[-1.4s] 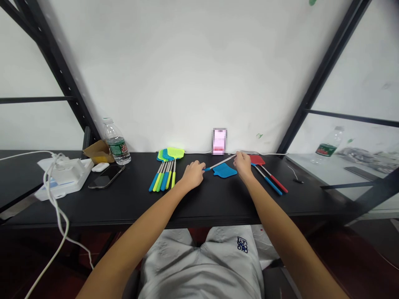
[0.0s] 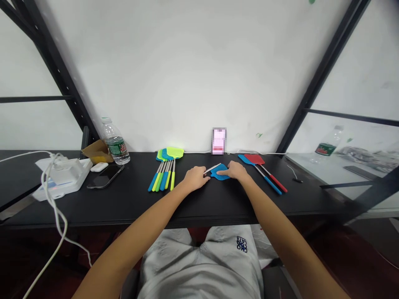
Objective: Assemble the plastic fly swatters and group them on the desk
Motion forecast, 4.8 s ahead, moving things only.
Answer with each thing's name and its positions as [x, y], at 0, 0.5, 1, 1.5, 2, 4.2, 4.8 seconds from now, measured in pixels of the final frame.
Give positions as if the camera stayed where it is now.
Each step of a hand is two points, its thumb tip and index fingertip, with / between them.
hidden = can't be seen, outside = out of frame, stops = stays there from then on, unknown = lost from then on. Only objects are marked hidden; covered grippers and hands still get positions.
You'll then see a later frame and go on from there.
blue fly swatter head: [220, 172] [218, 171] [217, 170] [231, 161] [231, 161] [221, 148] [230, 152]
telescopic swatter handle with blue grip: [207, 171] [207, 172] [206, 171] [208, 170] [209, 170] [204, 164] [208, 167]
left hand: [209, 178]/[205, 177] [208, 177]/[204, 177] [207, 176]/[204, 175] [209, 171]/[205, 177] [210, 171]/[206, 178] [205, 165]/[203, 169] [210, 168]/[208, 173]

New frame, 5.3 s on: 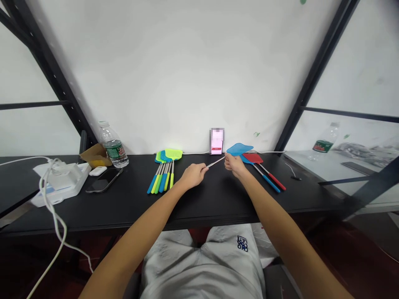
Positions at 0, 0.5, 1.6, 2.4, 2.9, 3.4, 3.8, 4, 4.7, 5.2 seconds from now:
blue fly swatter head: [239, 149] [245, 150] [217, 141] [176, 150] [166, 153] [166, 154] [171, 154] stops
telescopic swatter handle with blue grip: [211, 164] [215, 165] [200, 160] hidden hidden [168, 165] hidden hidden hidden hidden
blue fly swatter head: [245, 159] [245, 159] [245, 159] [245, 159] [244, 156] [235, 160] [227, 163] [223, 161] [223, 165] [256, 154]
telescopic metal swatter rod: [257, 170] [257, 170] [257, 170] hidden hidden hidden hidden hidden hidden [231, 158]
blue swatter handle grip: [271, 184] [271, 184] [271, 184] [271, 184] [272, 184] [276, 187] [273, 191] [270, 190] [238, 173] [215, 161]
left hand: [208, 169]/[206, 173] [207, 171]/[204, 175] [199, 163]/[198, 167] [176, 164]/[171, 164] [171, 166]/[165, 164] [171, 165]/[165, 163] [171, 165]/[165, 164] [171, 166]/[165, 164] [203, 170]/[202, 168] [207, 175]/[205, 168]
right hand: [223, 153]/[231, 160] [234, 150]/[235, 157] unknown

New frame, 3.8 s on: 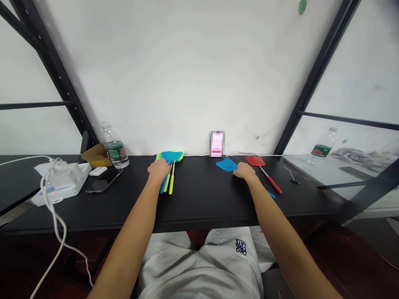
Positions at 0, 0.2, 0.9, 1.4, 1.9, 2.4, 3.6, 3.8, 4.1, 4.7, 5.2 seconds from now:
blue fly swatter head: [226, 165] [223, 164] [222, 168] [255, 157] [239, 158] [241, 155] [234, 157] [227, 158] [218, 163] [218, 166] [219, 168]
telescopic metal swatter rod: hidden hidden hidden [230, 161] [217, 169] [219, 168] [211, 180] [205, 186] [196, 195] hidden hidden
blue swatter handle grip: [271, 194] [269, 193] [237, 176] [215, 163] [203, 176] [208, 175] hidden hidden [187, 175] stops
left hand: [171, 167]/[165, 166] [171, 168]/[165, 166] [203, 172]/[202, 170] [207, 177]/[205, 170] [207, 178]/[205, 176] [210, 177]/[206, 180] [201, 168]/[198, 169] [213, 174]/[208, 177] [211, 176]/[208, 182] [208, 176]/[204, 182] [209, 179]/[203, 184]
right hand: [237, 174]/[237, 171] [234, 174]/[233, 171] [218, 163]/[216, 164] [240, 151]/[231, 157] [220, 161]/[218, 165] [223, 157]/[223, 163] [224, 157]/[221, 165] [217, 161]/[215, 168] [208, 167]/[210, 174] [226, 160]/[226, 161] [228, 167]/[225, 165]

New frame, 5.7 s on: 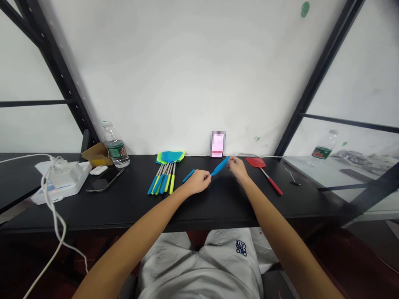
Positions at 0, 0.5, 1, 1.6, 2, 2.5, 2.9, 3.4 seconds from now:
right hand: [229, 161]/[227, 163] [228, 162]/[226, 160] [228, 167]/[225, 164] [229, 159]/[227, 161] [229, 167]/[225, 160] [232, 166]/[230, 164] [233, 170]/[231, 166] [231, 168]/[228, 165]

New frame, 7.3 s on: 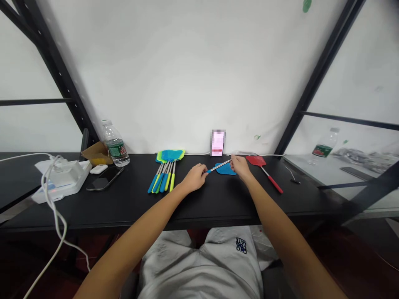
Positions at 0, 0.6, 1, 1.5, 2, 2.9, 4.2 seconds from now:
blue fly swatter head: [226, 169] [226, 169] [221, 168] [213, 165] [213, 160] [228, 162] [230, 164]
telescopic metal swatter rod: [219, 165] [213, 167] [211, 167] [209, 167] [209, 167] [210, 166] [212, 170]
left hand: [206, 173]/[207, 174] [206, 172]/[204, 174] [204, 174]/[201, 174] [204, 173]/[201, 175] [204, 173]/[202, 175] [205, 170]/[201, 176] [209, 173]/[201, 181]

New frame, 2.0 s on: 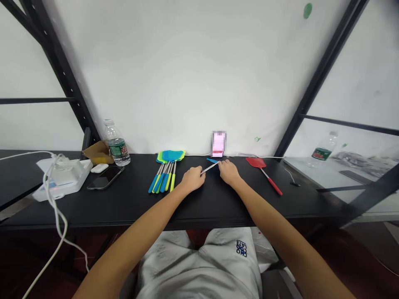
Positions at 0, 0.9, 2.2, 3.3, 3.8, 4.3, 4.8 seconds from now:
blue fly swatter head: [214, 161] [229, 164] [230, 166] [228, 167] [227, 167] [227, 166] [225, 149]
right hand: [222, 169]/[218, 166] [235, 155]/[232, 162] [236, 156]/[234, 163] [232, 158]/[231, 165] [231, 159]/[231, 165] [231, 158]/[232, 163] [219, 159]/[224, 168]

